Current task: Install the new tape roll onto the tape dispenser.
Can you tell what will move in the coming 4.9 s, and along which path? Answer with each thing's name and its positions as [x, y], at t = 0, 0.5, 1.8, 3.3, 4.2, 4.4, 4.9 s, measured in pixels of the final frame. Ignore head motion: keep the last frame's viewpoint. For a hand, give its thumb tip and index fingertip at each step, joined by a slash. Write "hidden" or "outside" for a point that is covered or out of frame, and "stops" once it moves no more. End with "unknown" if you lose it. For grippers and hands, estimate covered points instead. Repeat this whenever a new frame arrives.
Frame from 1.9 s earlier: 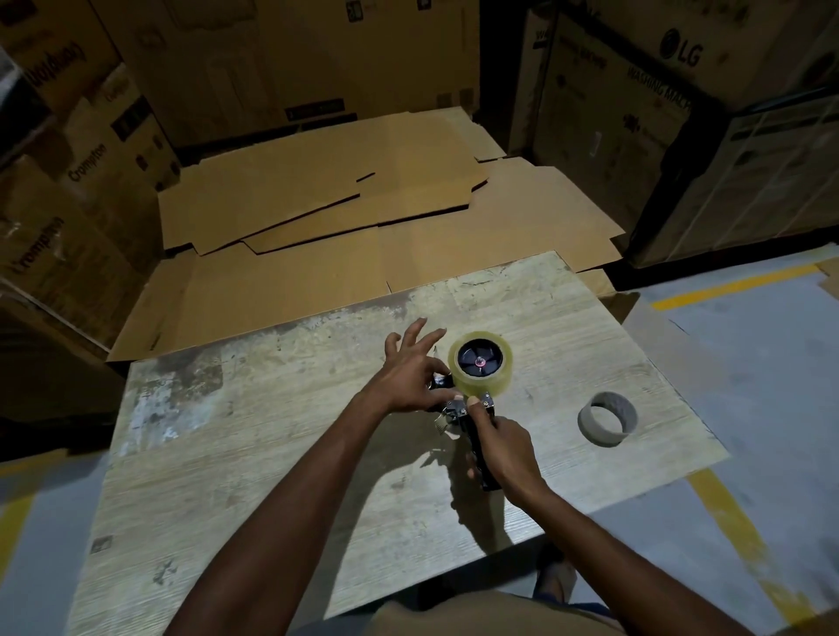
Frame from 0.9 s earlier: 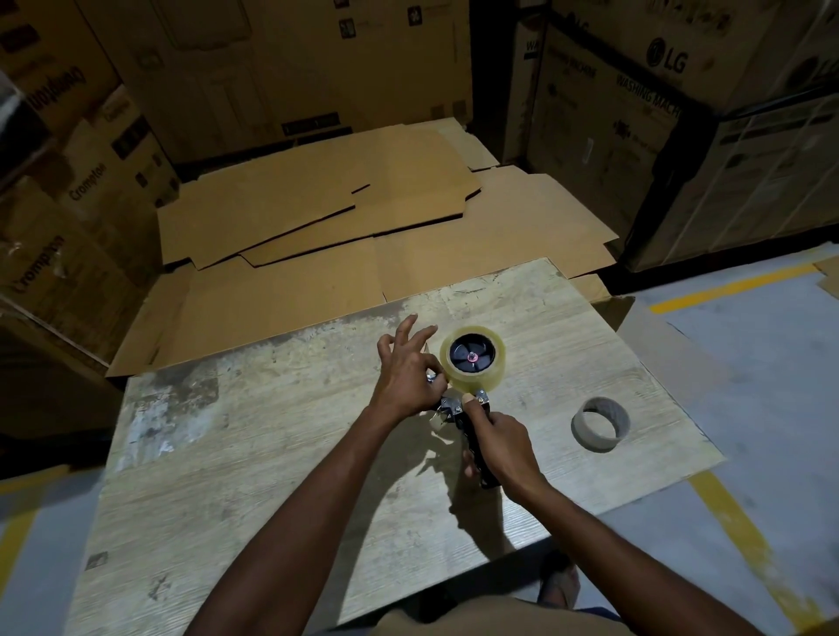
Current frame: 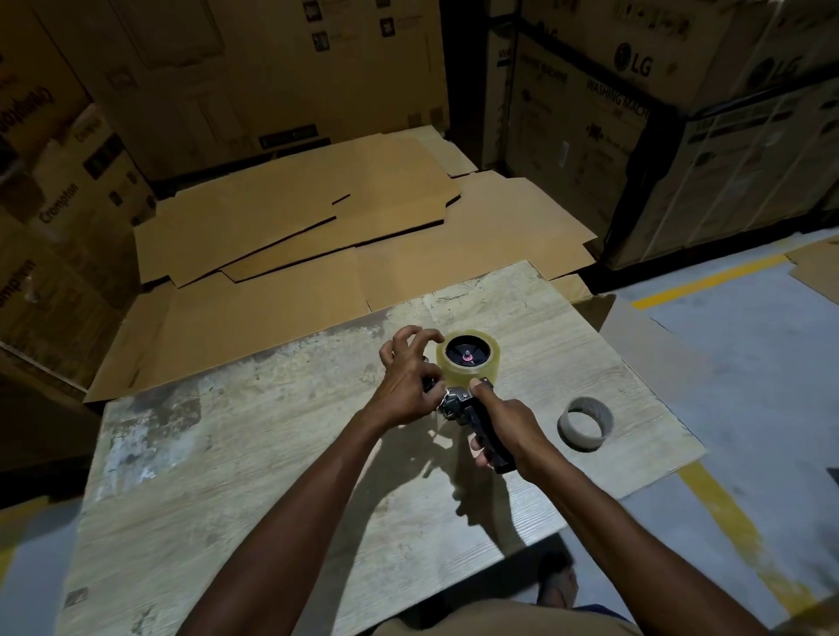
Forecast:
tape dispenser with clear tape roll: [464, 391] [473, 398] [484, 399] [481, 397] [472, 400] stops
left hand: [441, 383]/[437, 392] [442, 384]/[435, 389] [437, 373]/[437, 382] [447, 383]/[449, 377] [417, 383]/[431, 378] [405, 372]/[415, 375] [428, 371]/[424, 372]
right hand: [477, 383]/[468, 426] [488, 382]/[476, 422] [505, 391]/[492, 427] [503, 390]/[489, 429] [496, 392]/[486, 431] [498, 393]/[490, 433] [500, 397]/[496, 440]

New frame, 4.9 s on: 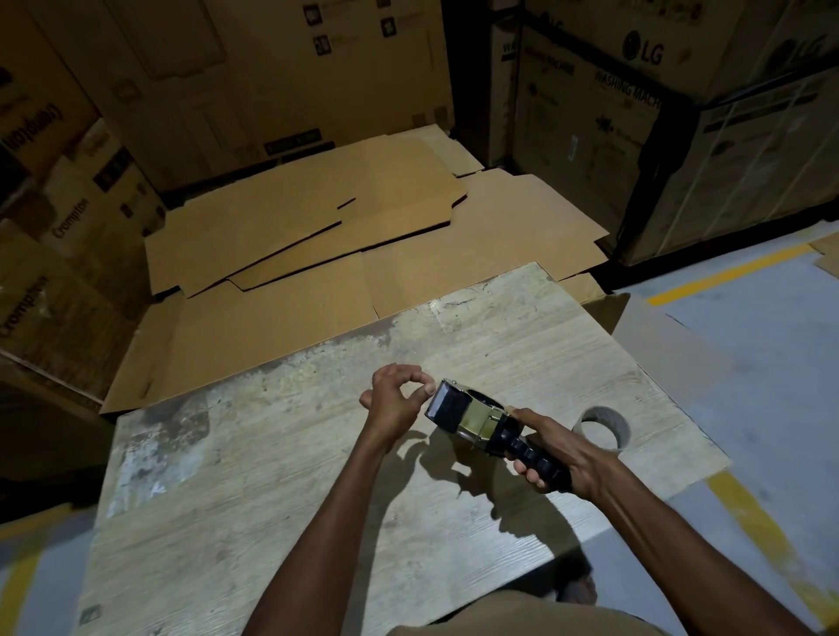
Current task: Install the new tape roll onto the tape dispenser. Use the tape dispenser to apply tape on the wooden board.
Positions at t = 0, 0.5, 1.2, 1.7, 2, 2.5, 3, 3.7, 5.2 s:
tape dispenser with clear tape roll: [482, 421] [485, 418] [489, 414] [488, 406] [487, 408] [481, 412] [477, 413] [514, 345] [714, 634]
left hand: [434, 384]/[430, 386] [440, 387]/[429, 372] [425, 371]/[429, 363] [466, 411]/[435, 381] [468, 429]/[430, 383] [441, 410]/[410, 371] [379, 396]/[377, 385] [412, 405]/[429, 424] outside
right hand: [509, 412]/[505, 456] [510, 410]/[510, 455] [510, 406]/[500, 448] [502, 400]/[488, 444] [498, 402]/[486, 446] [493, 405]/[485, 447] [490, 405]/[486, 449] [523, 397]/[535, 390] outside

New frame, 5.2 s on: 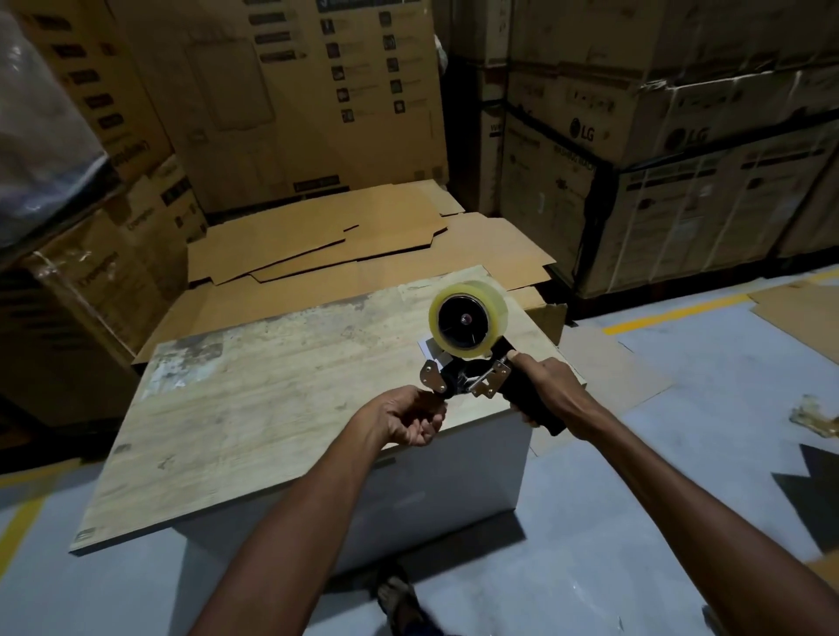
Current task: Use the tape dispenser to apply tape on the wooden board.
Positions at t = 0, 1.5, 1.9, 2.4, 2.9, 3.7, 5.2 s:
tape dispenser with clear tape roll: [472, 357] [461, 449] [441, 480] [436, 476] [433, 476] [427, 469] [417, 467]
left hand: [440, 409]/[439, 411] [411, 420]/[404, 421] [405, 431]/[400, 430] [413, 424]/[404, 423] [402, 416]/[405, 414] [383, 455]/[407, 423] [385, 455]/[403, 422]
right hand: [511, 351]/[508, 393] [483, 468]/[465, 505] [450, 498]/[438, 529] [443, 497]/[427, 522] [443, 502]/[428, 523] [436, 486]/[422, 528] [428, 491]/[418, 525]

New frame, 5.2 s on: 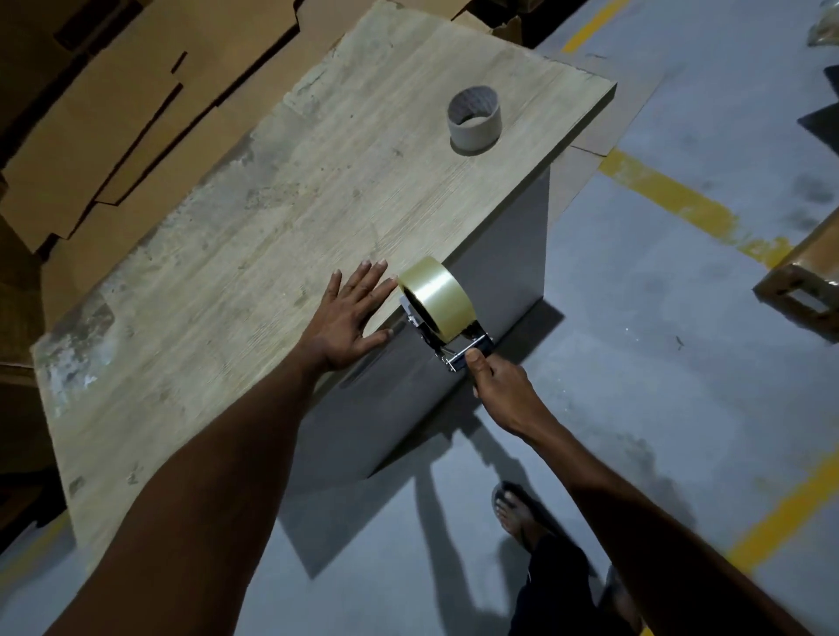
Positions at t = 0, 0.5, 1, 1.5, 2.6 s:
tape dispenser with clear tape roll: [442, 321] [444, 317] [486, 309] [560, 250] [298, 161]
left hand: [391, 327]/[391, 274] [392, 327]/[391, 274] [391, 328]/[391, 273] [392, 327]/[378, 264] [239, 258]/[200, 245]
right hand: [473, 344]/[477, 383] [472, 337]/[471, 383] [504, 328]/[475, 368] [586, 273]/[538, 324] [292, 162]/[306, 214]

